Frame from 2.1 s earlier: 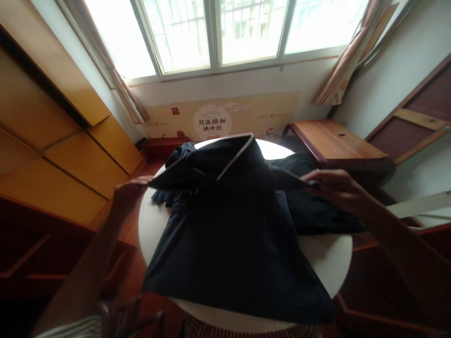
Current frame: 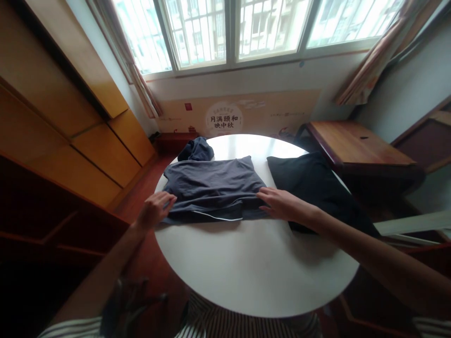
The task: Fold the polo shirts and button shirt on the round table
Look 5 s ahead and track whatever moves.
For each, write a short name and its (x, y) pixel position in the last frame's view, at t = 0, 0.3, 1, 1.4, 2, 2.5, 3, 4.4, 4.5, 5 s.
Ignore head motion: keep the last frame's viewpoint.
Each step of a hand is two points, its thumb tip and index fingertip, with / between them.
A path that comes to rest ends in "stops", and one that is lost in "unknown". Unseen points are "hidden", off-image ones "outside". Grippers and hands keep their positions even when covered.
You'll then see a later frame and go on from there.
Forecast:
gray polo shirt: (214, 189) (210, 189) (210, 189) (213, 192) (217, 202) (214, 203) (216, 203) (217, 200) (218, 200) (242, 203)
left hand: (174, 200)/(175, 199) (174, 221)/(182, 214) (176, 215)/(175, 219) (170, 226)/(168, 222) (154, 240)/(161, 241) (161, 212)/(157, 216) (158, 198)/(157, 200) (173, 207)/(173, 209) (176, 208)/(175, 198) (268, 179)/(249, 154)
right hand: (261, 205)/(258, 201) (260, 203)/(252, 202) (249, 202)/(249, 206) (268, 219)/(264, 218) (280, 226)/(280, 232) (271, 207)/(260, 205) (265, 188)/(261, 191) (207, 243)/(202, 219) (208, 239)/(203, 220) unknown

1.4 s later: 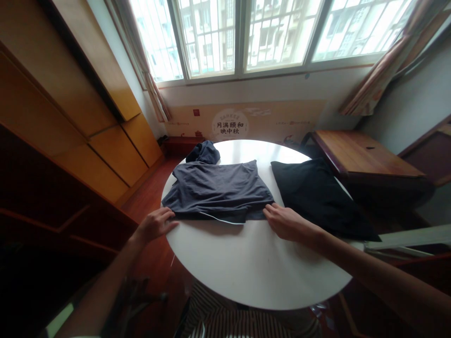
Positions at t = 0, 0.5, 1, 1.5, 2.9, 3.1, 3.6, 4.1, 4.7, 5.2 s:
gray polo shirt: (218, 192) (222, 201) (219, 202) (221, 202) (222, 199) (224, 199) (247, 202) (247, 195) (248, 200) (248, 200)
left hand: (177, 221)/(175, 217) (163, 233)/(169, 234) (169, 207)/(165, 211) (168, 194)/(166, 197) (181, 203)/(180, 206) (184, 203)/(183, 195) (272, 180)/(254, 156) (265, 227)/(264, 211) (240, 231)/(252, 218) (243, 239)/(255, 223)
right hand: (270, 219)/(267, 219) (282, 227)/(282, 232) (274, 208)/(263, 206) (268, 190)/(264, 193) (212, 238)/(208, 216) (213, 234)/(209, 217) unknown

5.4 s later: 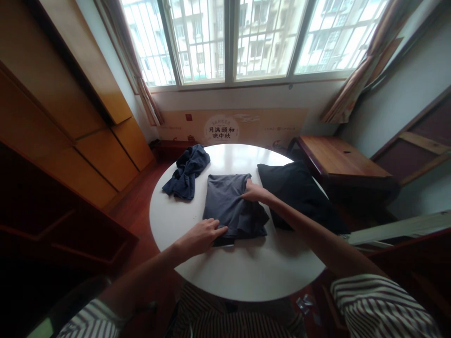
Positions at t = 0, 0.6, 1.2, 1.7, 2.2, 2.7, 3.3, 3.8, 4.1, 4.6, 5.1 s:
left hand: (213, 241)/(227, 230) (252, 236)/(250, 231) (254, 233)/(244, 232) (252, 254)/(245, 243) (202, 238)/(207, 227) (195, 240)/(204, 235) (251, 245)/(253, 241) (253, 247)/(256, 241) (255, 247)/(254, 245) (257, 249)/(260, 243) (233, 244)/(238, 236)
right hand: (242, 199)/(245, 183) (242, 180)/(245, 182) (233, 174)/(232, 176) (216, 177)/(219, 178) (208, 175)/(214, 177) (211, 172)/(212, 174) (240, 181)/(242, 179) (233, 184)/(238, 181) (235, 181)/(239, 179) (238, 179)/(241, 177) (237, 176)/(237, 176)

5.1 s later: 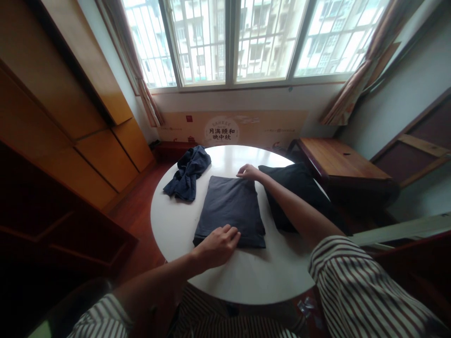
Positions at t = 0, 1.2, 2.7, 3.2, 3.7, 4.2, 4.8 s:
gray polo shirt: (230, 211) (228, 214) (231, 215) (231, 213) (255, 191) (302, 197) (301, 200)
left hand: (235, 246)/(240, 239) (235, 189)/(240, 182) (215, 207)/(206, 195) (209, 224)/(205, 221) (240, 209)/(232, 192) (280, 208)/(278, 213) (285, 208)/(280, 222)
right hand: (237, 178)/(237, 178) (225, 229)/(226, 213) (242, 191)/(246, 188) (239, 186)/(240, 184) (268, 154)/(271, 148) unknown

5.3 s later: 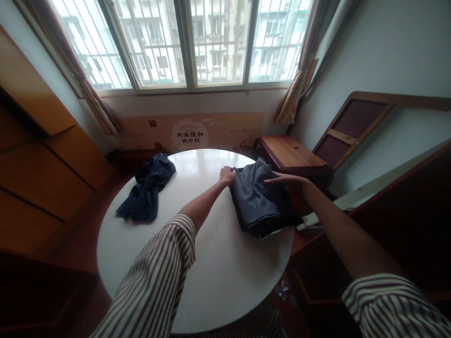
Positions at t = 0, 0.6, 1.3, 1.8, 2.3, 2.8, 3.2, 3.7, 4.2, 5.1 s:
navy button shirt: (147, 189) (147, 189) (147, 189) (147, 189) (164, 211) (190, 242) (196, 239) (188, 237) (186, 244) (162, 194)
left hand: (235, 169)/(235, 172) (238, 173)/(241, 169) (266, 205)/(265, 200) (247, 236)/(259, 229) unknown
right hand: (266, 182)/(260, 174) (281, 195)/(277, 189) (235, 181)/(231, 174) (217, 170)/(216, 168) (200, 205)/(200, 208) unknown

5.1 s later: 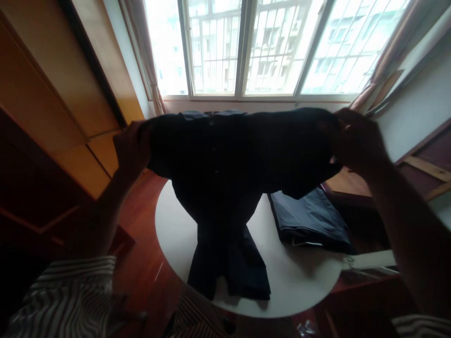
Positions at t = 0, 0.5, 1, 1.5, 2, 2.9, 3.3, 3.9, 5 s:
navy button shirt: (225, 183) (223, 214) (221, 236) (221, 227) (222, 222) (221, 225) (222, 224) (222, 222) (222, 227)

